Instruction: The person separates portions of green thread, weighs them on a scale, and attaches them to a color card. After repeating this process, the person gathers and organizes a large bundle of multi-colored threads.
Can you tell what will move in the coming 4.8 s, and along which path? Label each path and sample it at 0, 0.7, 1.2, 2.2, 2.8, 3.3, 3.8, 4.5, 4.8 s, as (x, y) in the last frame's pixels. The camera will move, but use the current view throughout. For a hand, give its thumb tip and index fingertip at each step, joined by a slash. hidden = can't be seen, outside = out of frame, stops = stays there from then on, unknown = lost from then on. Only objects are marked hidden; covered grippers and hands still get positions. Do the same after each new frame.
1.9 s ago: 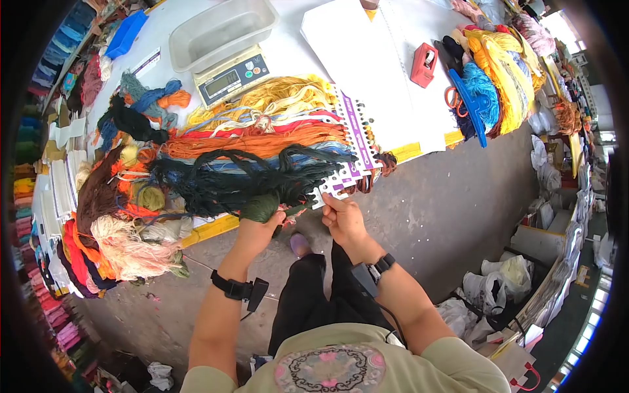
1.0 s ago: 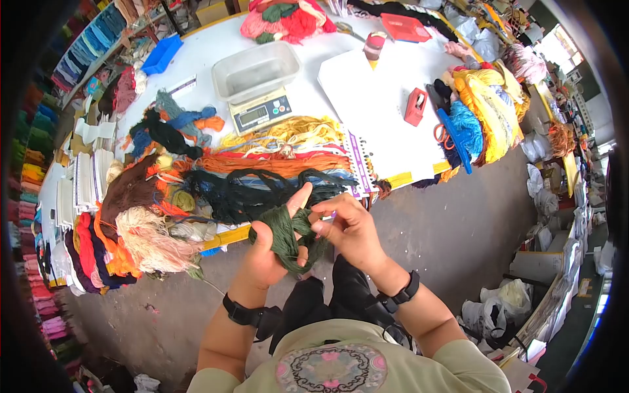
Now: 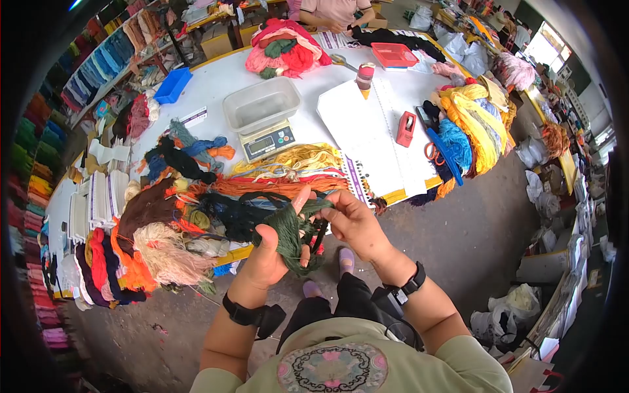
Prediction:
dark green thread bundle: (288, 234) (284, 224) (226, 253) (286, 219) (302, 225) (306, 224) (297, 226) (307, 224) (314, 229)
purple and white thread color card: (356, 181) (356, 181) (356, 181) (356, 181) (337, 174) (337, 178) (333, 185) (334, 197) (340, 202)
green thread portion: hidden (320, 199) (412, 226) (338, 228) (332, 217) (332, 216) (319, 218) (325, 221) (336, 223)
left hand: (254, 228)/(303, 191) (267, 226)/(304, 187) (174, 237)/(181, 225) (269, 204)/(287, 193) (327, 218)/(331, 223) (332, 220)/(336, 225) (309, 222)/(314, 226) (319, 222)/(323, 221) (337, 232)/(338, 231)
right hand: (323, 214)/(320, 207) (341, 200)/(336, 205) (472, 189)/(471, 191) (368, 197)/(366, 198) (337, 214)/(335, 214) (335, 214)/(334, 212) (335, 214)/(333, 213) (336, 219)/(335, 215) (337, 224)/(333, 218)

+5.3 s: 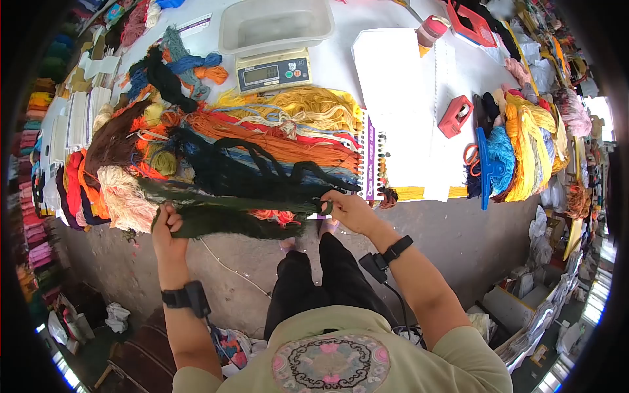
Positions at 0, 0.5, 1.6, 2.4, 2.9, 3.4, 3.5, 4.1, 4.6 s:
dark green thread bundle: (216, 222) (289, 205) (242, 207) (251, 296) (193, 228) (195, 226) (228, 223) (301, 204) (298, 204)
purple and white thread color card: (323, 213) (331, 203) (344, 205) (359, 215) (359, 215) (359, 215) (359, 215) (345, 206) (341, 204)
green thread portion: (246, 201) (324, 212) hidden hidden hidden hidden hidden hidden hidden
green thread portion: hidden hidden hidden hidden (389, 263) (472, 257) (466, 245) (396, 188) (396, 185)
left hand: (161, 205)/(168, 207) (318, 209)/(315, 203) (229, 184)/(255, 176) (243, 273)/(258, 270) (118, 201)/(130, 193) (226, 204)/(241, 201) (276, 204)/(286, 204) (328, 201)/(329, 206) (328, 203)/(331, 210)
right hand: (323, 208)/(326, 201) (328, 210)/(329, 201) (331, 219)/(331, 223) (274, 306)/(281, 294) (453, 249)/(448, 244) (449, 225)/(448, 220) (420, 218)/(419, 213) (340, 200)/(339, 195) (337, 197)/(338, 192)

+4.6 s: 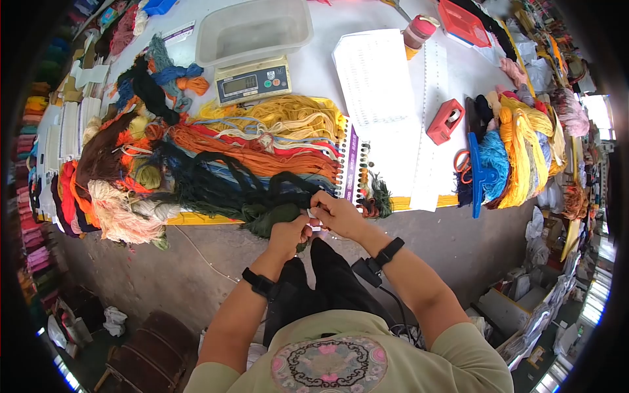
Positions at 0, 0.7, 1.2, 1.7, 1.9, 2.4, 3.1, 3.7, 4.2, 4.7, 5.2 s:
dark green thread bundle: (276, 218) (256, 218) (270, 219) (268, 223) (237, 244) (274, 219) (284, 211) (237, 218) (212, 292) (209, 302) (175, 246)
purple and white thread color card: (316, 221) (305, 222) (313, 223) (310, 229) (306, 229) (315, 227) (330, 209) (319, 220) (330, 215) stops
green thread portion: (377, 198) (373, 199) (372, 200) (312, 214) (259, 213) (309, 220) hidden hidden hidden hidden hidden
green thread portion: hidden hidden hidden hidden hidden hidden hidden hidden hidden (267, 280) (430, 258)
left hand: (307, 217)/(310, 224) (269, 215)/(273, 217) (299, 229)/(306, 223) (279, 222)/(286, 227) (186, 216)/(195, 217) (309, 222)/(306, 213) (303, 221)/(304, 218) (251, 211)/(261, 211) (190, 337)/(265, 303) (174, 340)/(250, 268) (101, 238)/(108, 219)
right hand: (315, 211)/(317, 206) (314, 213)/(316, 206) (311, 217)/(314, 206) (312, 214)/(306, 204) (312, 215)/(307, 205) (311, 229)/(309, 201) (327, 209)/(327, 215) (333, 213)/(335, 217) (255, 283)/(252, 274) (298, 292)/(293, 290) (501, 256)/(497, 255)

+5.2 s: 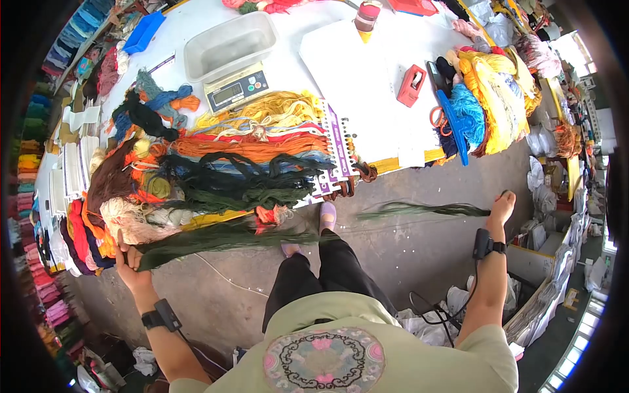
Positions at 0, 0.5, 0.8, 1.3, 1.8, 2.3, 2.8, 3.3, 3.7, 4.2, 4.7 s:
dark green thread bundle: (192, 243) (269, 201) (200, 250) (270, 193) (284, 188) (285, 190) (276, 191) (277, 189) (295, 193) (280, 189) (272, 183)
green thread portion: (432, 209) (379, 179) (452, 200) (410, 164) (361, 160) (315, 173) (308, 176) (309, 178) (328, 181) (304, 175) (321, 176)
left hand: (120, 244)/(126, 227) (251, 179)/(259, 181) (124, 260)/(128, 259) (300, 182)/(308, 187) (313, 177)/(316, 184) (316, 182)/(319, 187) (300, 183)/(304, 188) (298, 180)/(302, 184) (323, 187)/(325, 187) (277, 178)/(284, 180) (302, 174)/(305, 173)
right hand: (499, 188)/(495, 189) (391, 169)/(390, 170) (479, 186)/(479, 186) (366, 171)/(363, 168) (326, 175)/(321, 172) (324, 175)/(316, 167) (325, 175)/(318, 167) (325, 177)/(316, 169) (326, 185)/(312, 169) (325, 174)/(319, 173) (326, 182)/(318, 169)

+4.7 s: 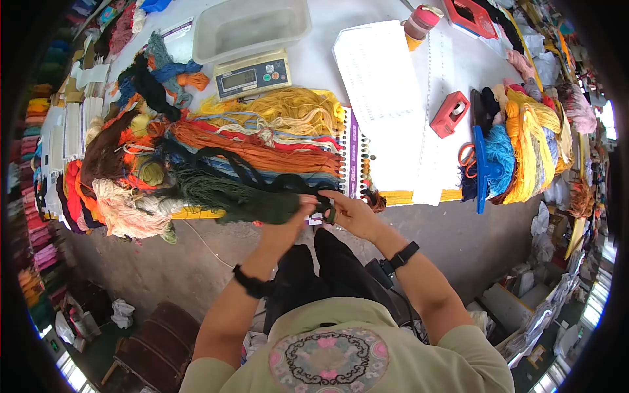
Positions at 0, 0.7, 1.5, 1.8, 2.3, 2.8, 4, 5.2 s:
dark green thread bundle: (267, 207) (291, 202) (264, 208) (207, 281) (138, 366) (190, 323) (296, 203) (308, 202)
purple and white thread color card: (318, 215) (338, 202) (332, 209) (341, 193) (341, 193) (341, 193) (349, 198) (354, 190)
left hand: (303, 204)/(307, 202) (312, 211)/(313, 204) (280, 203)/(284, 198) (149, 330)/(169, 314) (106, 387)/outside (121, 310)/(161, 340) (336, 195)/(338, 204) (343, 202)/(344, 199)
right hand: (329, 213)/(323, 194) (342, 205)/(341, 214) (342, 210)/(341, 218) (296, 239)/(294, 241) (179, 341)/(178, 334) (292, 306)/(291, 299) (349, 192)/(341, 180) (348, 200)/(336, 176)

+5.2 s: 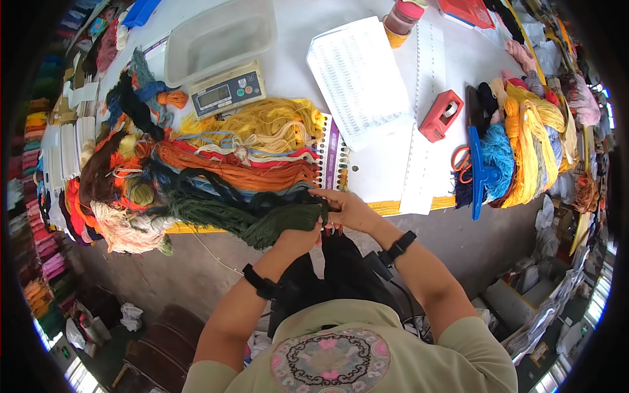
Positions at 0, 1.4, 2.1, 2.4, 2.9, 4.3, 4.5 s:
dark green thread bundle: (285, 220) (284, 221) (269, 219) (269, 217) (215, 339) outside (174, 376)
purple and white thread color card: (327, 211) (333, 204) (333, 187) (335, 186) (309, 243) stops
left hand: (320, 219)/(323, 215) (318, 223)/(317, 217) (297, 227)/(294, 228) (280, 220)/(286, 225) (183, 349)/(241, 357) outside (205, 379)/(205, 366)
right hand: (324, 218)/(312, 193) (335, 221)/(330, 207) (347, 211)/(345, 218) (348, 207)/(345, 215) (236, 327)/(204, 306) (180, 380)/(161, 367) (164, 383)/(137, 363)

